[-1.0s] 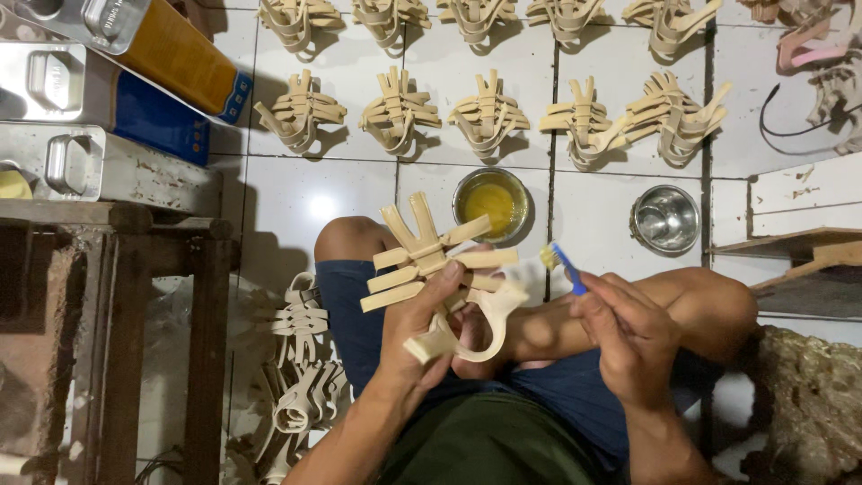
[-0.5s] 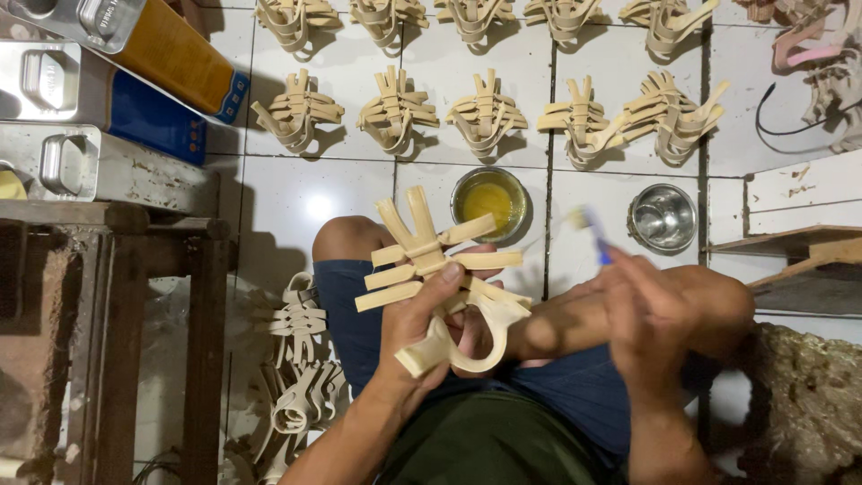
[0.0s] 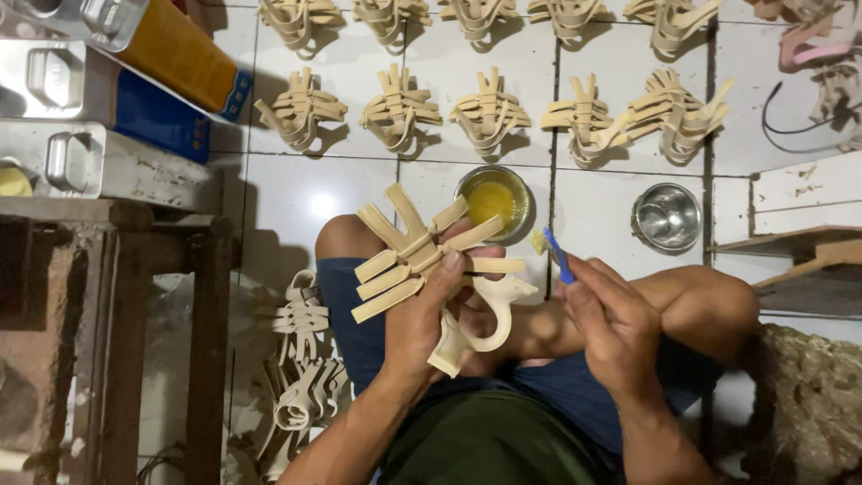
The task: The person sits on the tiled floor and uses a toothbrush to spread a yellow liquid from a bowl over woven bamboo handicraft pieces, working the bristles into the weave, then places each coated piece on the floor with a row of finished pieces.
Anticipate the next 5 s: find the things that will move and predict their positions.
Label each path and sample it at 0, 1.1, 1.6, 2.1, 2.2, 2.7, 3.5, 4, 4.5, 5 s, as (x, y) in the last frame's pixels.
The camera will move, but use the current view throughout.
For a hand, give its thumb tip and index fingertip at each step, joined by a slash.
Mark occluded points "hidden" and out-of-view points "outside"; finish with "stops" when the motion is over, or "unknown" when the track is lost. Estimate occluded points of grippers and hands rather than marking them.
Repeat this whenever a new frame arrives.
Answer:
blue toothbrush: (558, 257) (493, 204) (609, 222) (550, 259) (554, 245) (572, 307) (627, 163) (623, 112) (606, 104) (609, 160)
cream woven strap piece: (431, 267) (383, 267) (388, 246) (407, 238) (409, 235) (453, 231) (596, 112) (590, 92) (589, 100) (590, 115)
left hand: (453, 256)/(468, 224) (418, 276)/(420, 264) (448, 243)/(418, 198) (480, 246)/(448, 192) (483, 247)/(452, 193) (481, 230)/(493, 232) (481, 300)/(478, 318) (489, 300)/(485, 319) (491, 299)/(488, 316) (482, 301)/(482, 312)
right hand: (573, 289)/(562, 262) (501, 207)/(498, 199) (624, 254)/(618, 234) (571, 271)/(566, 247) (573, 273)/(568, 251) (550, 294)/(558, 282) (609, 155)/(618, 143) (605, 102)/(610, 89) (599, 101)/(599, 83) (589, 148)/(603, 129)

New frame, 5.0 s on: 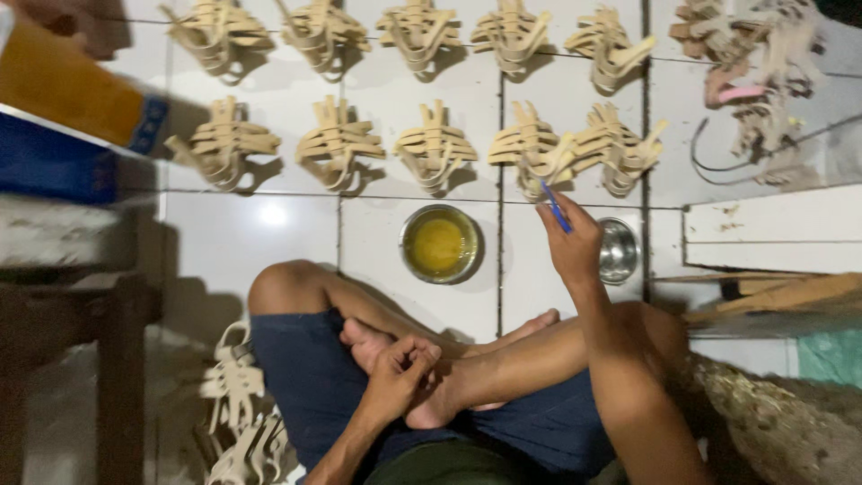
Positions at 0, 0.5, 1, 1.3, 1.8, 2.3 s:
blue toothbrush: (555, 207) (500, 252) (504, 268) (442, 313) (357, 314) (380, 394)
cream woven strap piece: (232, 375) (232, 375) (246, 370) (278, 390) (361, 405) (372, 366)
left hand: (434, 349)/(435, 360) (179, 402)/(186, 393) (252, 346)/(241, 339) (268, 403)/(253, 397) (291, 415)/(308, 388) (342, 362)/(354, 341)
right hand: (535, 195)/(548, 177) (475, 249)/(474, 246) (476, 268)/(477, 269) (409, 319)/(404, 304) (345, 361)/(330, 351) (389, 380)/(361, 365)

